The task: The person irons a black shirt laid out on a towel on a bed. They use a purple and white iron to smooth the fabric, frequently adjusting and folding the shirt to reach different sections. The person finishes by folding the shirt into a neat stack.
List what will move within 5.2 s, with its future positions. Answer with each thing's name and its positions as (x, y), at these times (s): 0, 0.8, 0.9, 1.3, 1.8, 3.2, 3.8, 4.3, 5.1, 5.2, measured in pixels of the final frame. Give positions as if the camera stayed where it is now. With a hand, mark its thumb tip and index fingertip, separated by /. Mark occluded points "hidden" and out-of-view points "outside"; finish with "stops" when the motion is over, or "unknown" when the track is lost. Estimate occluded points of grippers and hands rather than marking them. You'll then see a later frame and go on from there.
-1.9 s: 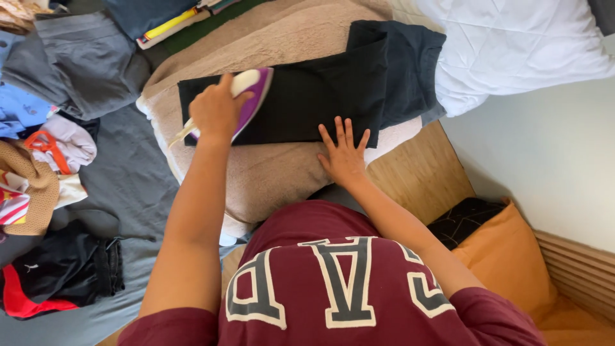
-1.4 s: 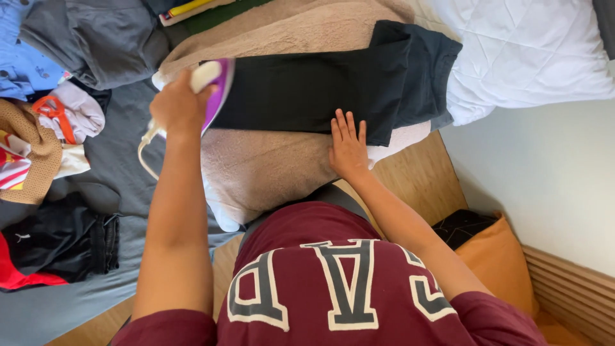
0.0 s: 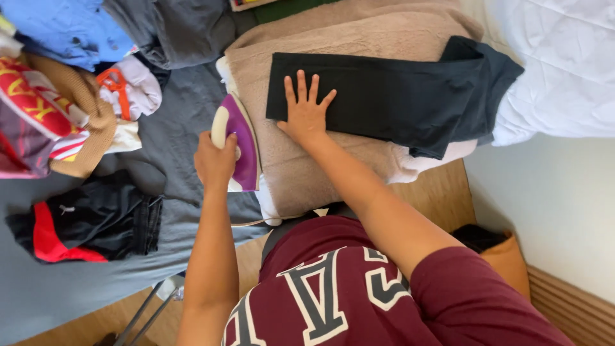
purple and white iron: (235, 144) (202, 146) (199, 145) (274, 92) (313, 92) (369, 96) (382, 64) (397, 72) (325, 106) (324, 101)
black trousers: (394, 98) (347, 67) (348, 66) (348, 66) (378, 98) (383, 90) (381, 92) (372, 93) (388, 99) (386, 100)
left hand: (233, 136)/(216, 137) (193, 143)/(178, 145) (190, 143)/(174, 145) (272, 105)/(252, 77) (334, 94)/(321, 77) (387, 100)/(389, 75) (407, 65)/(399, 42) (422, 80)/(415, 56) (344, 106)/(340, 83) (344, 102)/(340, 81)
right hand: (280, 125)/(285, 81) (173, 57)/(174, 19) (174, 79)/(179, 27) (316, 121)/(308, 98) (406, 149)/(400, 137) (463, 132)/(445, 137) (496, 113)/(494, 109) (497, 111)/(481, 105) (400, 154)/(400, 143) (399, 154)/(396, 145)

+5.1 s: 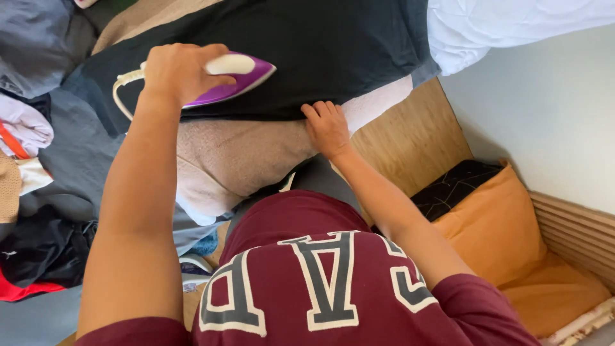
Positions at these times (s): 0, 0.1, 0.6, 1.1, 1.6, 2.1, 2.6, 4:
purple and white iron: (217, 77) (214, 73) (220, 112) (165, 139) (126, 130) (112, 120) (178, 112) (265, 120)
black trousers: (283, 58) (283, 59) (264, 49) (262, 13) outside (264, 5) (305, 2) outside
left hand: (229, 74)/(218, 47) (228, 70)/(216, 45) (237, 110)/(229, 86) (176, 130)/(159, 134) (143, 134)/(134, 141) (131, 133)/(119, 138) (191, 122)/(174, 109) (248, 28)/(241, 25)
right hand: (309, 117)/(305, 106) (310, 118)/(303, 109) (302, 117)/(304, 112) (186, 67)/(163, 49) (158, 72)/(132, 44) (118, 54)/(110, 26) outside outside

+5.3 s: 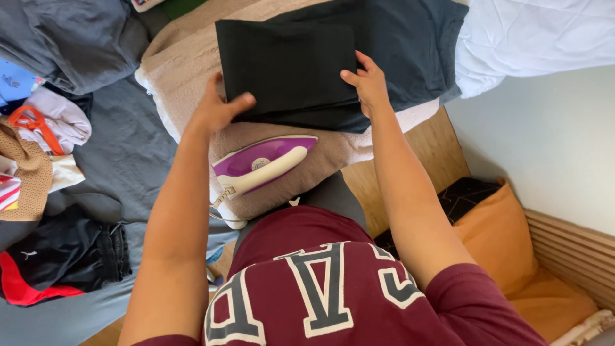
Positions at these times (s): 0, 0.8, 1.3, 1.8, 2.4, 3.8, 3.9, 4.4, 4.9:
purple and white iron: (261, 165) (261, 165) (261, 165) (261, 165) (261, 165) (244, 74) (255, 89) (263, 62) (307, 63)
black trousers: (332, 65) (301, 68) (328, 66) (327, 70) (325, 65) (325, 65) (325, 65) (325, 65) (305, 77)
left hand: (246, 102)/(221, 73) (218, 124)/(181, 79) (248, 112)/(261, 75) (247, 120)/(261, 92) (241, 138)/(250, 104) (253, 72)/(236, 57) (259, 85)/(253, 64) (265, 61)/(258, 39) (302, 77)/(298, 52)
right hand: (343, 79)/(354, 55) (303, 59)/(300, 28) (390, 72)/(401, 51) (402, 79)/(413, 51) (323, 102)/(327, 77) (306, 135)/(306, 106) (312, 125)/(311, 98) (360, 84)/(367, 65) (369, 47)/(381, 45)

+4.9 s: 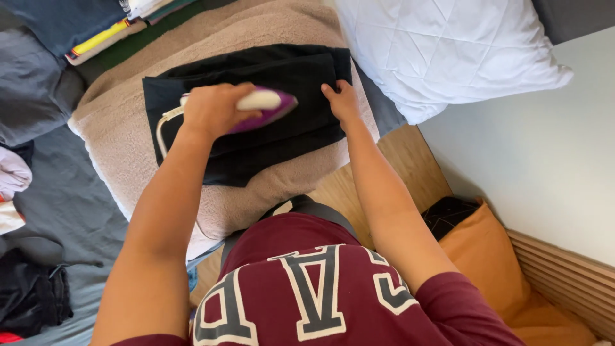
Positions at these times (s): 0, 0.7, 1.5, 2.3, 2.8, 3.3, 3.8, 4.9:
purple and white iron: (244, 108) (215, 109) (117, 148) outside outside outside outside (74, 147)
black trousers: (255, 115) (257, 111) (250, 108) (236, 107) (226, 117) (188, 74) (229, 96) (219, 108)
left hand: (255, 115)/(251, 91) (230, 107)/(214, 89) (146, 116)/(123, 118) (122, 99)/(80, 76) (167, 112)/(151, 79) (109, 70)/(107, 47) (187, 175)/(195, 149) (177, 115)/(161, 96)
right hand: (323, 86)/(335, 84) (328, 89)/(336, 87) (337, 91)/(344, 83) (290, 81)/(285, 31) (306, 89)/(301, 56) (327, 43)/(313, 18) (342, 127)/(318, 98) (189, 171)/(172, 163)

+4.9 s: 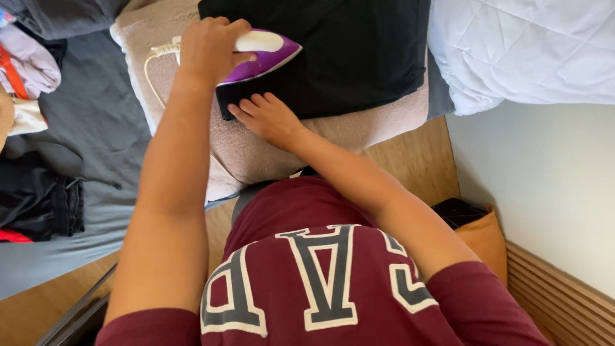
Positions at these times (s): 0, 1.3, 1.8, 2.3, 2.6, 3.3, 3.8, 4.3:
purple and white iron: (246, 55) (284, 61) (320, 48) (348, 22) (349, 46) (235, 66) (221, 95) (280, 59)
left hand: (252, 54)/(242, 28) (281, 67)/(280, 42) (289, 44)/(286, 22) (323, 23)/outside (333, 46)/(329, 20) (250, 58)/(237, 37) (232, 86)/(226, 64) (294, 60)/(294, 35)
right hand: (248, 119)/(233, 106) (299, 149)/(300, 117) (297, 149)/(298, 117) (303, 151)/(315, 112) (305, 150)/(316, 115) (313, 134)/(319, 106) (325, 131)/(308, 101) (327, 133)/(313, 98)

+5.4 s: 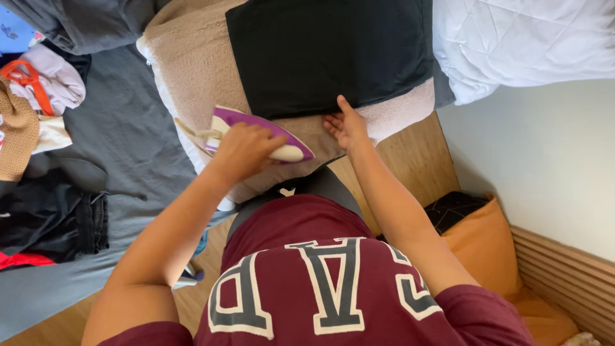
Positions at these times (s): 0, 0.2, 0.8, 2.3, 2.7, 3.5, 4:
purple and white iron: (258, 140) (265, 150) (268, 145) (309, 118) stops
black trousers: (332, 53) (331, 58) (333, 61) (380, 36) outside (344, 49) (338, 76)
left hand: (272, 159)/(279, 141) (279, 177)/(288, 151) (270, 183)/(284, 164) (345, 18)/(340, 16) outside (303, 81)/(282, 71) (291, 100)/(280, 96)
right hand: (341, 94)/(344, 105) (342, 89)/(342, 104) (345, 95)/(342, 107) (397, 100)/(391, 89) outside (363, 97)/(369, 93) (346, 135)/(354, 128)

